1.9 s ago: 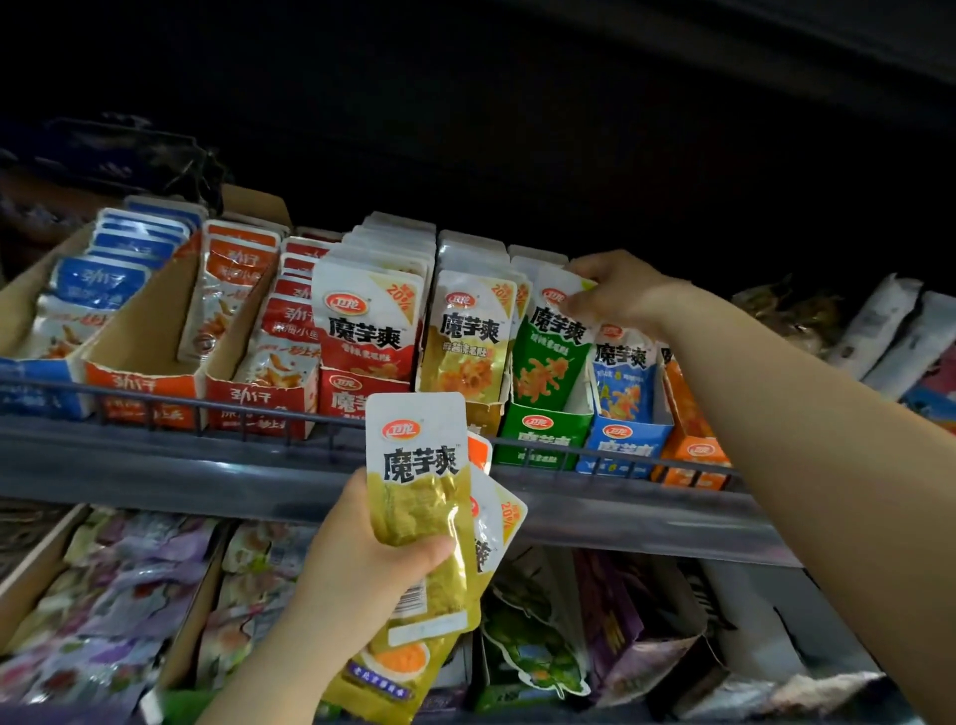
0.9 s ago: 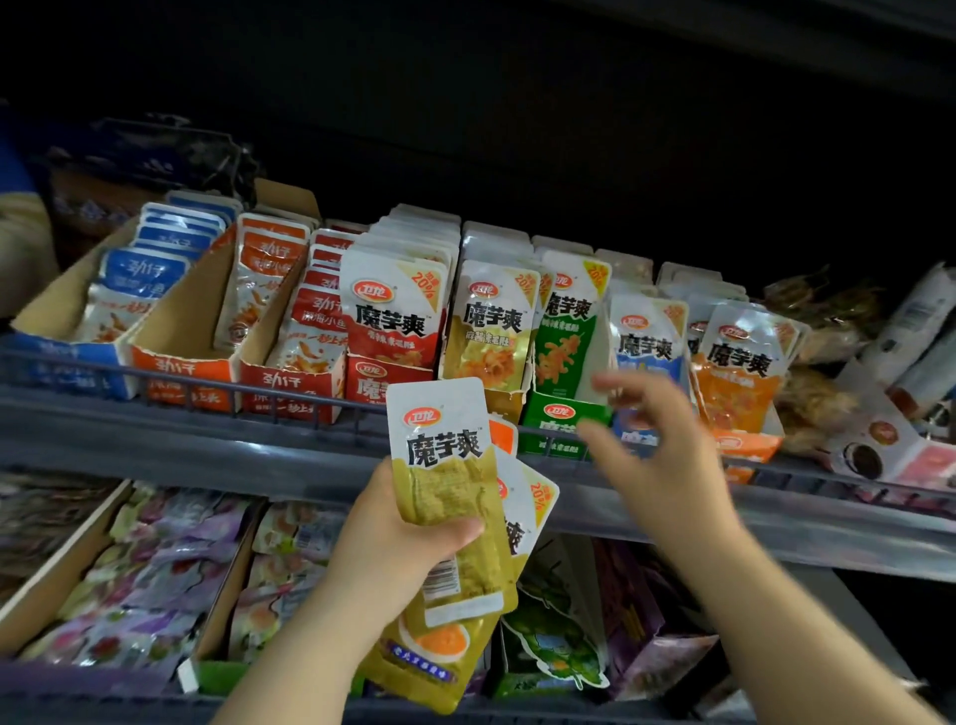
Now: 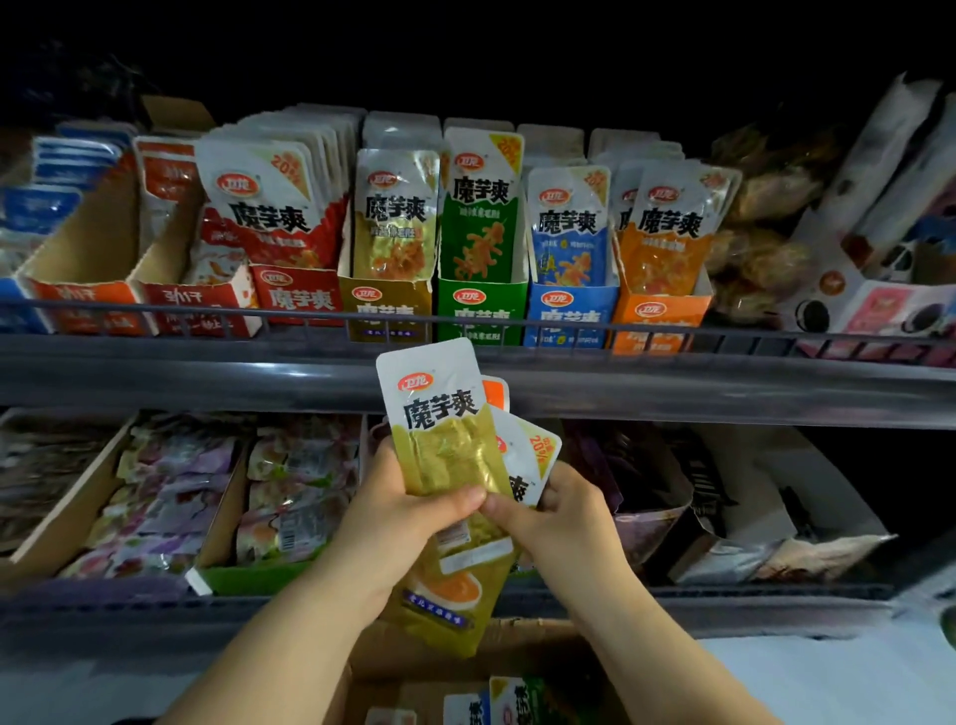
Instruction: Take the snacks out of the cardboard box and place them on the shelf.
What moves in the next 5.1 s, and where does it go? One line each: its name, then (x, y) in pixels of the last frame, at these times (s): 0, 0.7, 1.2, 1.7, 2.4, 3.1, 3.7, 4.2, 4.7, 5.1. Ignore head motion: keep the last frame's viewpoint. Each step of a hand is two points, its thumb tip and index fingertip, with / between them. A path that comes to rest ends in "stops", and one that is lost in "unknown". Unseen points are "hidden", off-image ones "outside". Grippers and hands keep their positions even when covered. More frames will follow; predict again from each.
gold konjac snack packet: (445, 456) (470, 422) (464, 418) (518, 386) (427, 403) (360, 439) (415, 482) (414, 399) (334, 64) (298, 182)
gold konjac snack packet: (468, 550) (437, 545) (459, 544) (430, 479) (426, 485) (361, 489) (381, 496) (363, 434) (282, 385) (261, 376)
orange and white fish snack packet: (494, 398) (417, 435) (419, 441) (376, 421) (390, 365) (338, 364) (398, 366) (406, 320) (332, 268) (313, 260)
left hand: (483, 492)/(455, 438) (458, 490)/(431, 429) (467, 503)/(441, 440) (420, 460)/(400, 415) (445, 453)/(425, 416) (414, 449)/(412, 413) (438, 462)/(425, 414) (372, 409)/(366, 374) (303, 368)/(286, 333) (291, 361)/(265, 324)
right hand: (472, 492)/(487, 478) (491, 465)/(516, 504) (517, 456)/(504, 483) (587, 419)/(575, 446) (495, 479)/(490, 477) (412, 518)/(414, 494) (460, 487)/(469, 463) (511, 396)/(510, 396) (429, 121)/(430, 111) (386, 226)/(395, 204)

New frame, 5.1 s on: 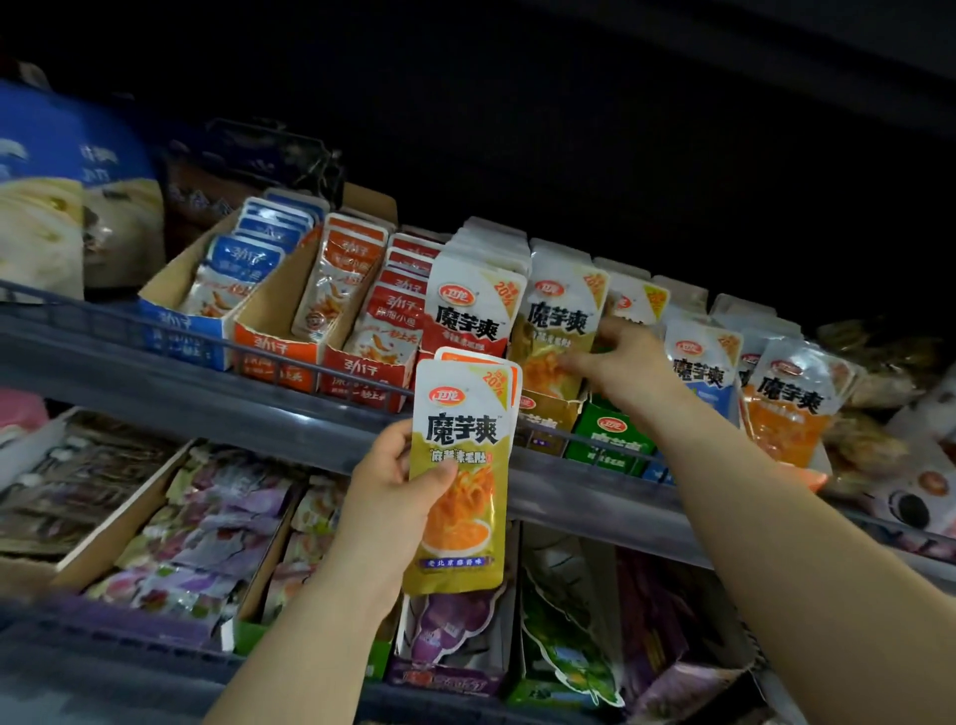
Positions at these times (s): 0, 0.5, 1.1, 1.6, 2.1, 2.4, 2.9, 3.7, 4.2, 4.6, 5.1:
gold konjac snack packet: (460, 477) (468, 471) (514, 449) (627, 302) (558, 327) (550, 333) stops
orange and white fish snack packet: (505, 374) (434, 380) (447, 430) (451, 433) (452, 434) (455, 426) (496, 428) (350, 288) (321, 254) (327, 287) (316, 289)
left hand: (457, 456)/(453, 422) (464, 450)/(439, 414) (441, 445)/(463, 411) (422, 442)/(429, 405) (420, 443)/(428, 407) (424, 437)/(432, 409) (499, 483)/(510, 449) (279, 367)/(276, 334) (287, 407)/(264, 347) (283, 430)/(277, 386) (277, 407)/(248, 335)
right hand: (551, 348)/(557, 328) (512, 426)/(538, 401) (527, 452)/(533, 469) (639, 324)/(631, 333) (566, 360)/(569, 356) (594, 356)/(616, 328) (524, 397)/(511, 391) (397, 261)/(395, 246) (343, 221)/(350, 202) (348, 249)/(362, 232) (346, 244)/(353, 201)

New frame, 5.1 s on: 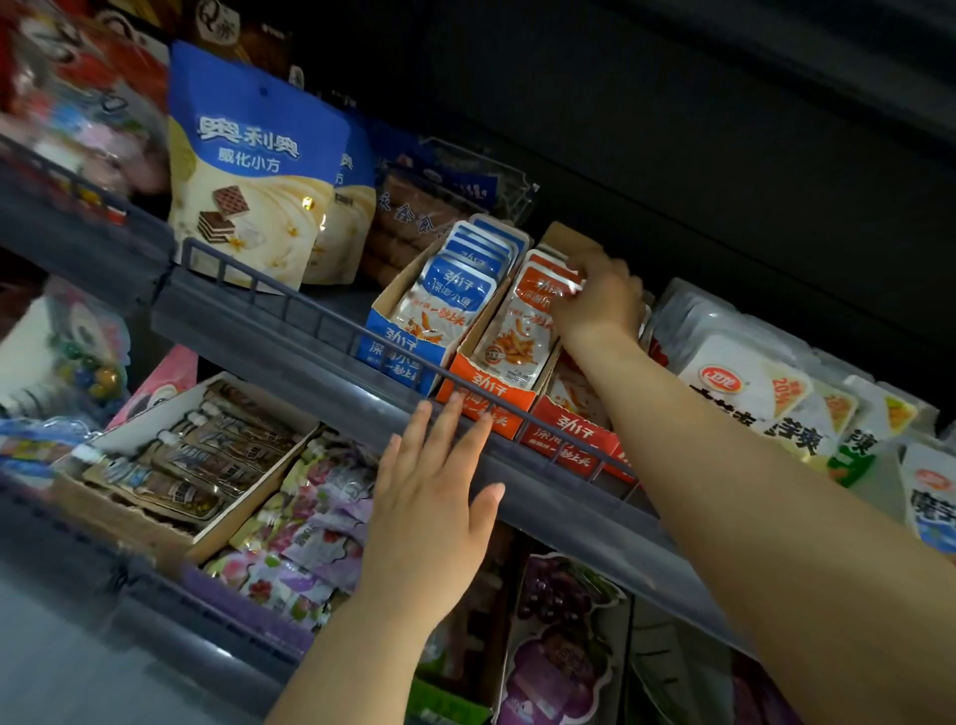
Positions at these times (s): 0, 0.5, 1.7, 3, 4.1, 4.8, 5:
green konjac snack packet: hidden hidden outside outside outside outside (948, 713)
left hand: (501, 458)/(486, 375) (550, 595)/(528, 550) outside outside outside outside outside
right hand: (562, 289)/(573, 246) (643, 505)/(634, 475) outside outside outside outside outside

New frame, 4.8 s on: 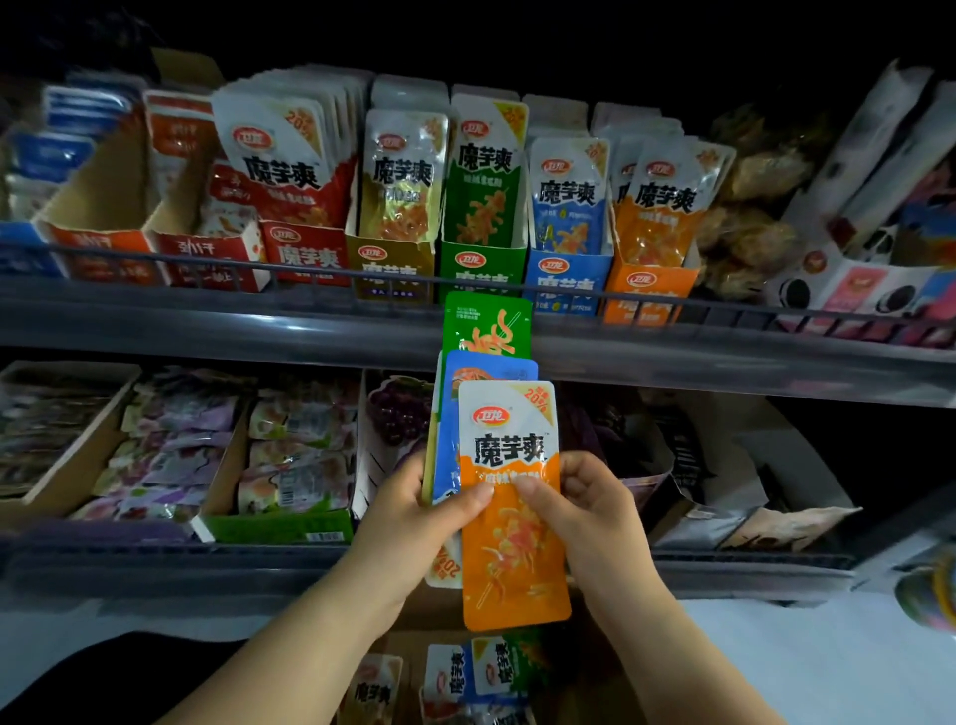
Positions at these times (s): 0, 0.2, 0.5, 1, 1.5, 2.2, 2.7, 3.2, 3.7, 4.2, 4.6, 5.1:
orange konjac snack packet: (511, 504) (514, 491) (568, 456) (754, 182) (694, 158) (644, 193) (655, 172) (663, 188) (607, 152) stops
blue konjac snack packet: (460, 448) (456, 446) (458, 432) (438, 321) (445, 328) (457, 328) (453, 327) (454, 326) (447, 317) (398, 317) (411, 312) (442, 268)
green konjac snack packet: (481, 351) (473, 333) (455, 300) (439, 172) (441, 201) (454, 207) (455, 206) (455, 205) (434, 199) (379, 198) (357, 242) (377, 278)
gold konjac snack packet: (433, 441) (424, 432) (405, 402) (383, 297) (393, 314) (406, 315) (403, 317) (405, 316) (394, 308) (347, 276) (319, 297) (345, 333)
left hand: (489, 479)/(479, 454) (478, 470)/(471, 447) (462, 445)/(455, 426) (442, 350)/(441, 324) (449, 350)/(446, 328) (459, 352)/(456, 331) (455, 349)/(454, 331) (458, 348)/(456, 327) (451, 347)/(444, 316) (410, 326)/(398, 295) (353, 307)/(360, 299) (366, 311)/(373, 297)
right hand: (511, 473)/(528, 470) (526, 465)/(535, 469) (585, 432)/(594, 441) (763, 185)/(778, 190) (710, 160)/(718, 158) (646, 193)/(676, 174) (655, 181)/(667, 162) (667, 192)/(725, 151) (456, 236)/(485, 156) (422, 246)/(438, 224) (459, 227)/(475, 225) (504, 289)/(538, 286)

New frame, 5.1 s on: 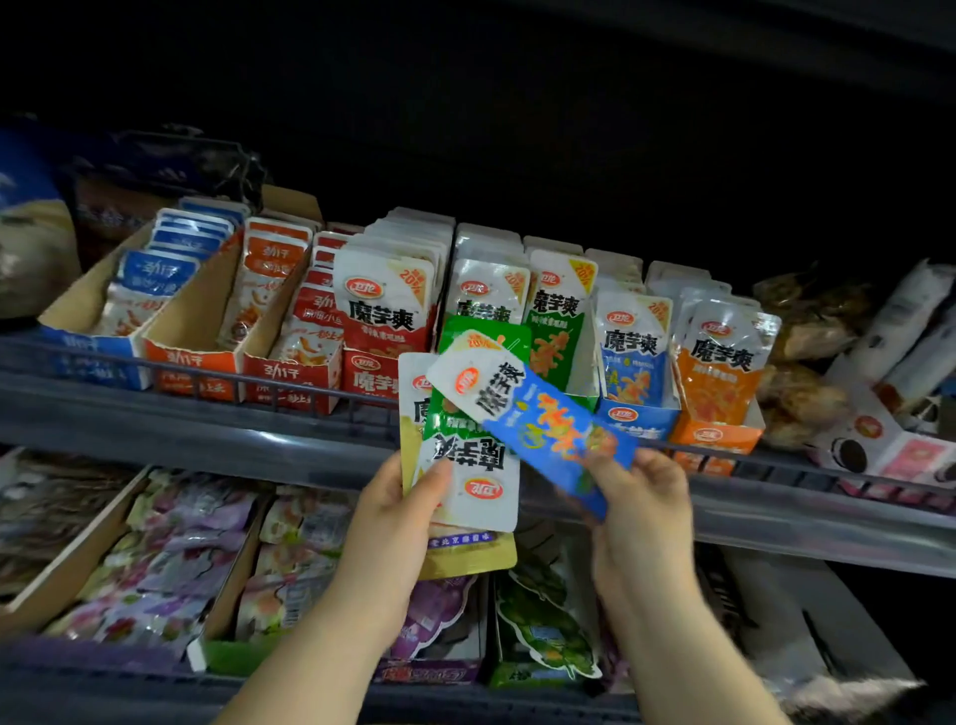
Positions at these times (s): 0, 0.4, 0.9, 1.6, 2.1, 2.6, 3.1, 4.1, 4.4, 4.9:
blue konjac snack packet: (532, 422) (497, 456) (520, 474) (717, 298) (646, 346) (635, 345) stops
green konjac snack packet: (475, 433) (547, 417) (576, 427) (508, 454) (506, 449) (508, 448) (505, 487) (570, 315) (563, 327) (568, 311)
gold konjac snack packet: (429, 478) (427, 439) (452, 434) (452, 430) (448, 428) (443, 425) (439, 434) (398, 424) (410, 422) (414, 416)
left hand: (449, 456)/(461, 445) (474, 471)/(465, 446) (488, 479)/(480, 452) (467, 465)/(466, 440) (464, 457)/(463, 439) (462, 455)/(458, 432) (457, 472)/(457, 443) (399, 432)/(411, 418) (411, 433)/(420, 424) (414, 429)/(403, 407)
right hand: (582, 440)/(622, 445) (506, 501)/(538, 486) (526, 463)/(545, 461) (724, 313)/(742, 322) (664, 362)/(666, 359) (620, 368)/(630, 348) (479, 468)/(460, 394) (593, 317)/(605, 324) (587, 330)/(579, 303) (473, 339)/(487, 287)

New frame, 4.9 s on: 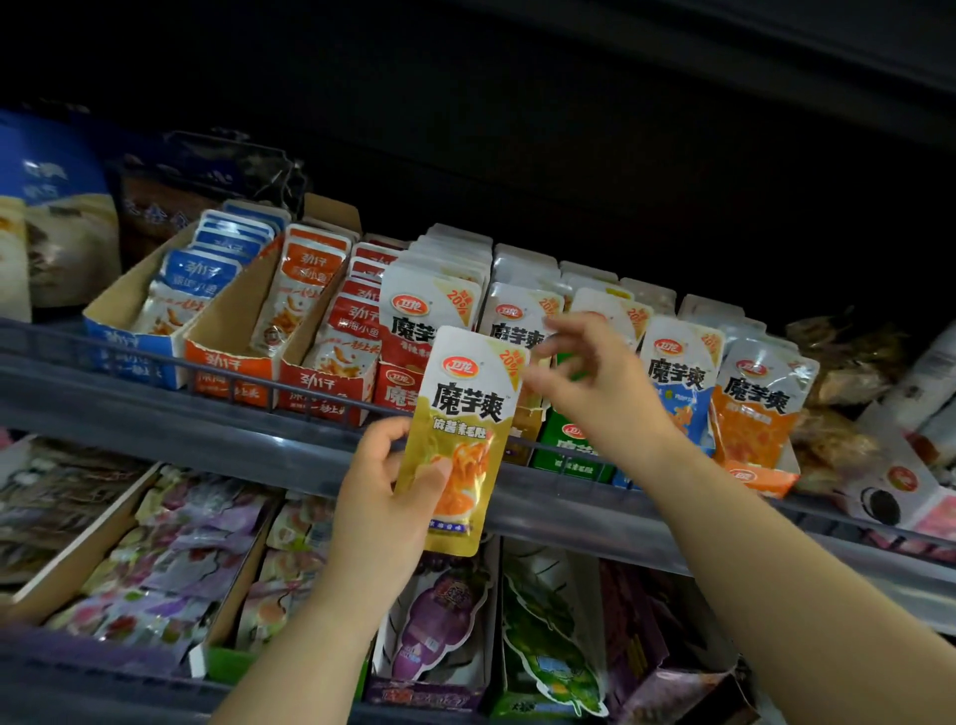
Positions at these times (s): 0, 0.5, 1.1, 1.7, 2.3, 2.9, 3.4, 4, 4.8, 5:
gold konjac snack packet: (460, 441) (569, 302) (528, 344) (530, 342) hidden hidden hidden hidden hidden hidden
left hand: (451, 451)/(444, 429) (427, 433)/(396, 360) (434, 453)/(413, 370) (425, 532)/(440, 461) outside outside outside outside outside outside
right hand: (516, 365)/(531, 313) (589, 316)/(596, 304) (542, 355)/(541, 346) (582, 427)/(586, 408) outside outside outside outside outside outside

